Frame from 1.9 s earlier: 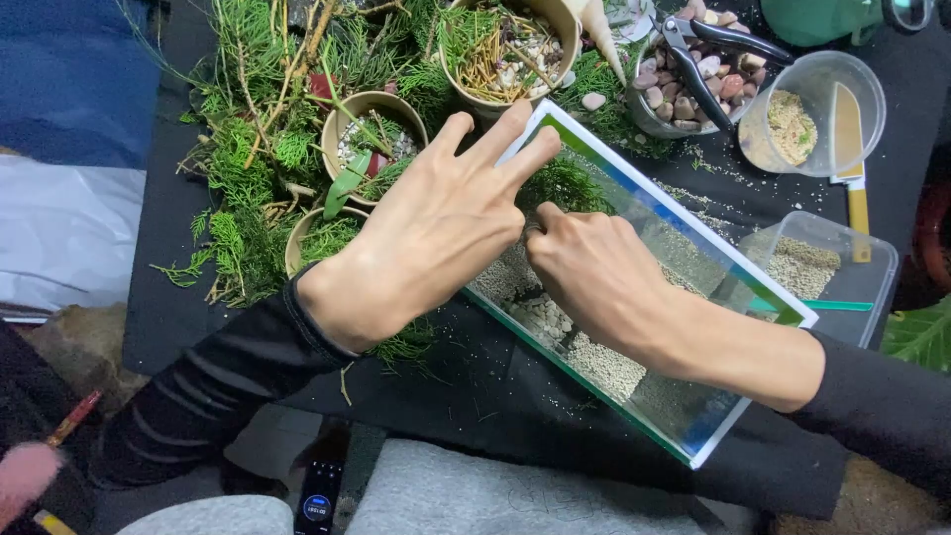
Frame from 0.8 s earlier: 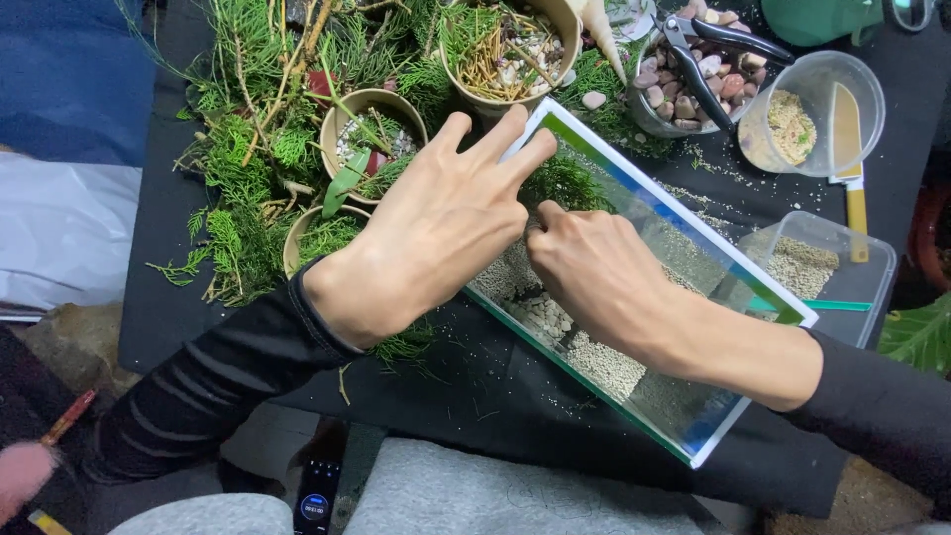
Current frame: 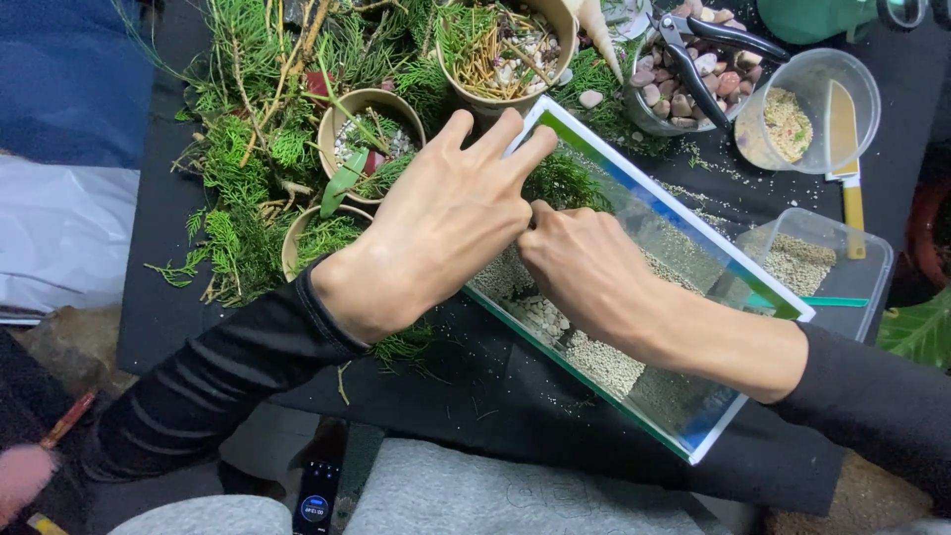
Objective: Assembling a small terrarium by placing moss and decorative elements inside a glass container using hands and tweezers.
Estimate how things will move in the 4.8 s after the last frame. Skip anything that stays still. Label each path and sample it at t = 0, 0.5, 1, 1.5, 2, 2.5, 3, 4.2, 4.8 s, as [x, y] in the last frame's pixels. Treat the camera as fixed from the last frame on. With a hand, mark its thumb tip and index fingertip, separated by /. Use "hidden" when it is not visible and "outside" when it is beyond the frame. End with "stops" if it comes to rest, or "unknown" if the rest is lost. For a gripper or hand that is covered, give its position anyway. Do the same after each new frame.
metal tweezers: hidden hidden hidden hidden hidden hidden hidden [522, 229] [640, 295]
left hand: [476, 219]/[470, 215] [488, 209]/[484, 200] [482, 210]/[477, 206] [476, 215]/[476, 210] [458, 241]/[453, 229] [456, 246]/[464, 218] [467, 238]/[467, 217] [484, 226]/[486, 215] [222, 217]/[204, 187]
right hand: [549, 235]/[557, 248] [554, 236]/[557, 248] [540, 238]/[560, 255] [546, 230]/[554, 248] [539, 231]/[548, 245] [537, 232]/[548, 244] [545, 241]/[560, 259] [552, 244]/[554, 255] [689, 330]/[659, 287]

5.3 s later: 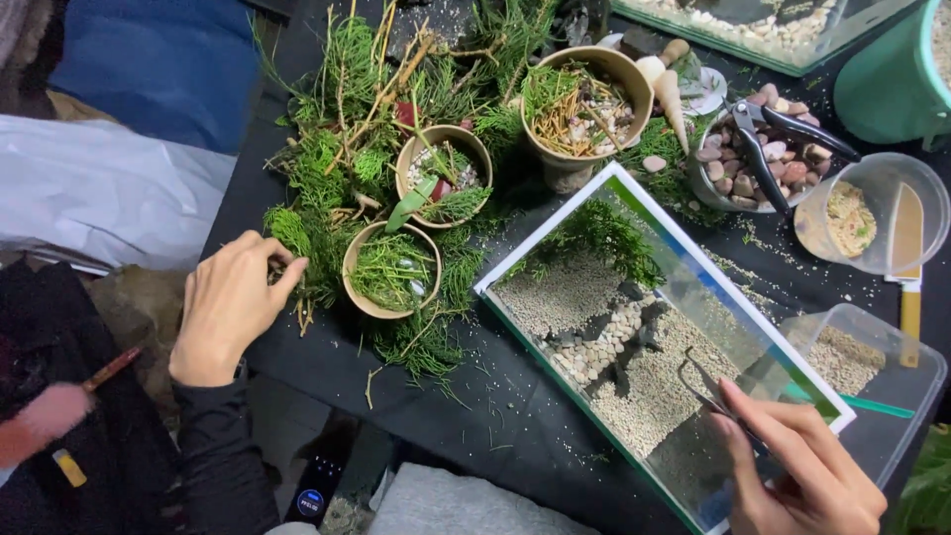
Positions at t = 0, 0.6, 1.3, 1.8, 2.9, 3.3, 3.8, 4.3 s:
metal tweezers: [710, 392] [733, 395] [732, 396] [729, 395] [770, 375] [733, 328] [765, 307] [758, 278]
dark green conifer sprig: hidden hidden [304, 245] [319, 234] [656, 277] [669, 286] [668, 267] [671, 271]
left hand: [302, 262]/[286, 268] [268, 249]/[263, 256] [297, 276]/[274, 235] [306, 239]/[296, 228] [622, 262]/[635, 253] [637, 280]/[660, 268] [626, 268]/[632, 250] [641, 253]/[623, 254]
right hand: [717, 404]/[725, 377] [738, 408]/[754, 384] [740, 403]/[756, 385] [736, 402]/[753, 387] [759, 387]/[795, 359] [689, 319]/[696, 299] [712, 294]/[720, 277] [715, 274]/[725, 262]

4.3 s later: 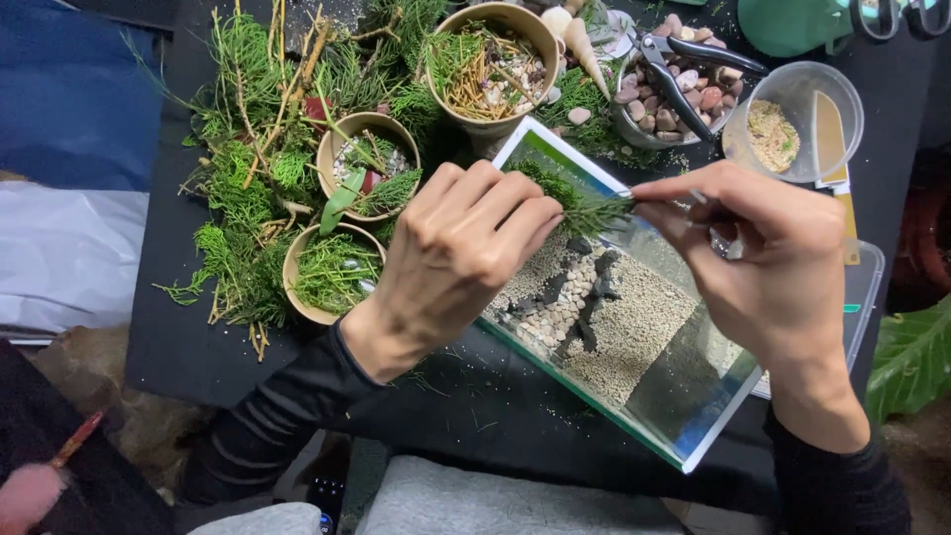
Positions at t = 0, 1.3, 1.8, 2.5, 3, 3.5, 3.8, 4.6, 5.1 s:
glass terrarium tank with white rim: [611, 299] [615, 270] stops
metal tweezers: [676, 205] [674, 188] [708, 220] [662, 238] [664, 232] [658, 229] [666, 233] [635, 273] hidden
dark green conifer sprig: [594, 215] [570, 197] [582, 200] [597, 204] [596, 203] [601, 204] [615, 210] [600, 259] [572, 218]
left hand: [562, 203]/[546, 208] [498, 174]/[516, 160] [529, 196]/[524, 189] [543, 204]/[538, 198] [543, 201]/[541, 192] [543, 202]/[538, 197] [561, 221]/[537, 195] [515, 212]/[500, 241] [494, 203]/[486, 231]
right hand: [637, 210]/[643, 196] [662, 204]/[649, 174] [695, 239]/[685, 194] [636, 253]/[643, 220] [635, 246]/[635, 212] [640, 242]/[632, 210] [657, 248]/[655, 218] [626, 290]/[629, 267] [629, 231]/[631, 252]

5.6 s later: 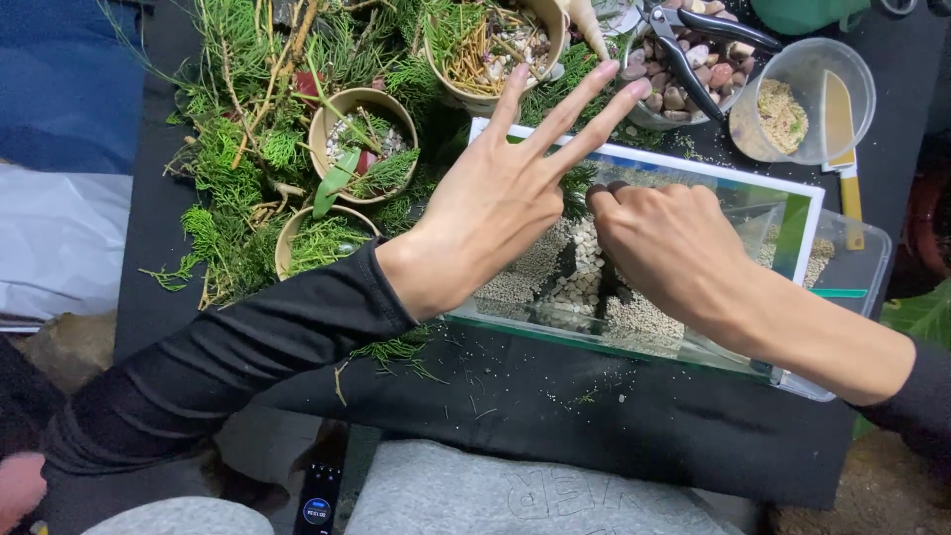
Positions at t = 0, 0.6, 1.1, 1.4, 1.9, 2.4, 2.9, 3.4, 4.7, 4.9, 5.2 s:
left hand: [501, 183]/[497, 198] [504, 182]/[497, 198] [509, 186]/[504, 196] [505, 183]/[498, 200] [513, 184]/[503, 202] [518, 185]/[509, 201] [516, 187]/[502, 203] [526, 182]/[510, 199] [541, 182]/[522, 196] stops
right hand: [619, 206]/[634, 229] [618, 206]/[628, 232] [626, 204]/[630, 237] [612, 205]/[632, 232] [599, 222]/[628, 228] [595, 226]/[608, 218] [592, 226]/[608, 213] [599, 219]/[623, 231] [621, 202]/[626, 231] [624, 200]/[628, 234] [626, 207]/[628, 238]

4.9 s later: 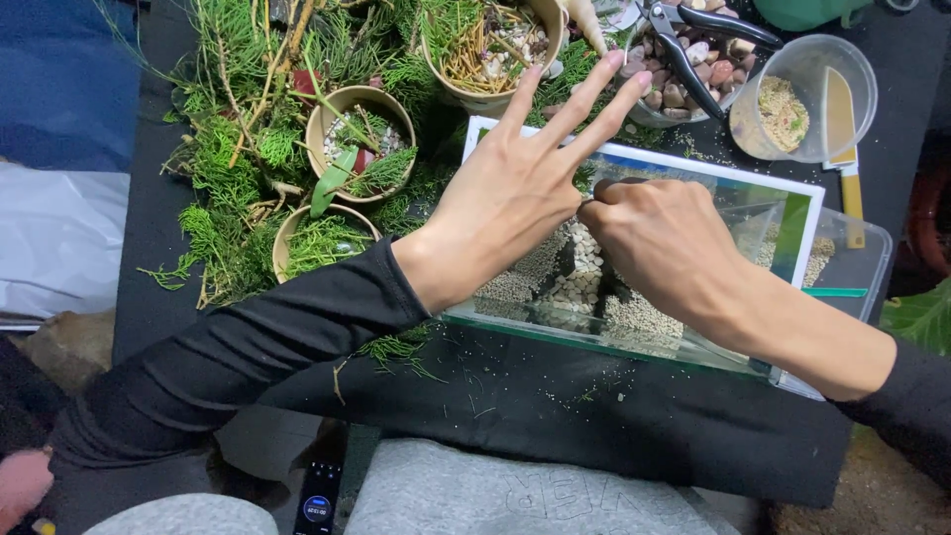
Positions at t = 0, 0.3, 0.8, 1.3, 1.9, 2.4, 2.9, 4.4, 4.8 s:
metal tweezers: [588, 197] [588, 197] [589, 198] [589, 199] [606, 205] [612, 209] [612, 212] [636, 229] [842, 218]
left hand: [536, 181]/[519, 193] [534, 183]/[519, 189] [529, 182]/[518, 193] [532, 180]/[515, 197] [525, 180]/[521, 208] [525, 203]/[516, 228] [512, 184]/[503, 218] [519, 195]/[504, 226] [520, 170]/[511, 175]
right hand: [623, 199]/[627, 233] [625, 205]/[627, 237] [617, 197]/[627, 237] [597, 213]/[623, 231] [605, 235]/[630, 237] [617, 238]/[631, 232] [614, 232]/[636, 231] [634, 252]/[635, 226] [835, 223]/[827, 206]

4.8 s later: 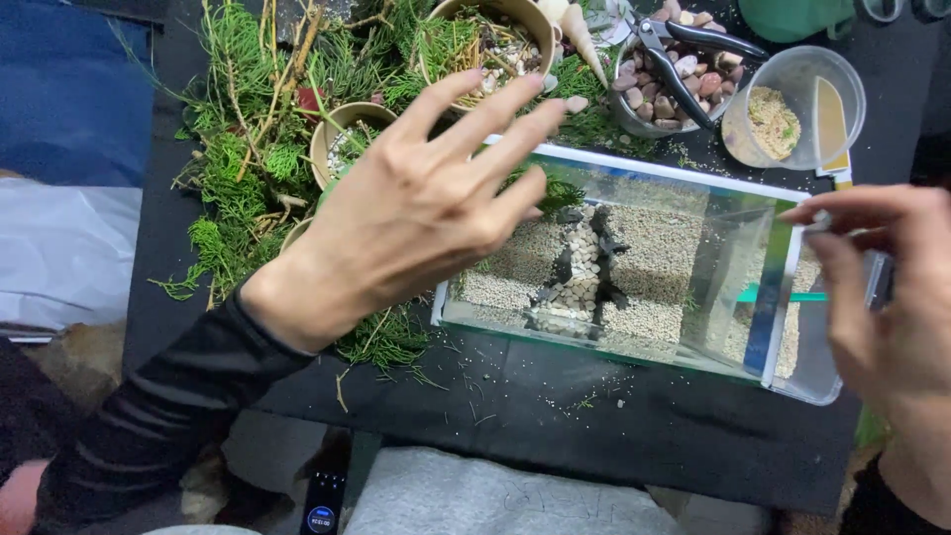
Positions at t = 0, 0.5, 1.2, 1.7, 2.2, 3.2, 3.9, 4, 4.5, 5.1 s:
glass terrarium tank with white rim: [615, 265] [615, 265] [616, 264] [606, 275] [595, 282] [587, 293] stops
metal tweezers: [825, 223] [792, 184] [775, 208] [777, 259] [770, 308] [780, 332] [783, 332] [785, 330] [784, 332] [762, 325]
bright green foliage sprig: hidden hidden hidden hidden hidden hidden [208, 236] [208, 236] [227, 225] [237, 194]
left hand: [511, 180]/[502, 185] [498, 197]/[498, 117] [500, 245]/[504, 145] [424, 190]/[508, 126] [453, 147]/[539, 100] [395, 136]/[375, 60] [211, 274]/[173, 275] [233, 264]/[194, 272] [211, 238]/[198, 258] [232, 210]/[226, 203]
right hand: [819, 228]/[810, 212] [706, 183]/[752, 162] [693, 189]/[751, 193] [699, 219]/[757, 240] [697, 266]/[748, 297] [702, 281]/[734, 317] [702, 281]/[735, 318] [704, 280]/[736, 320] [702, 282]/[730, 313] [698, 286]/[738, 318]

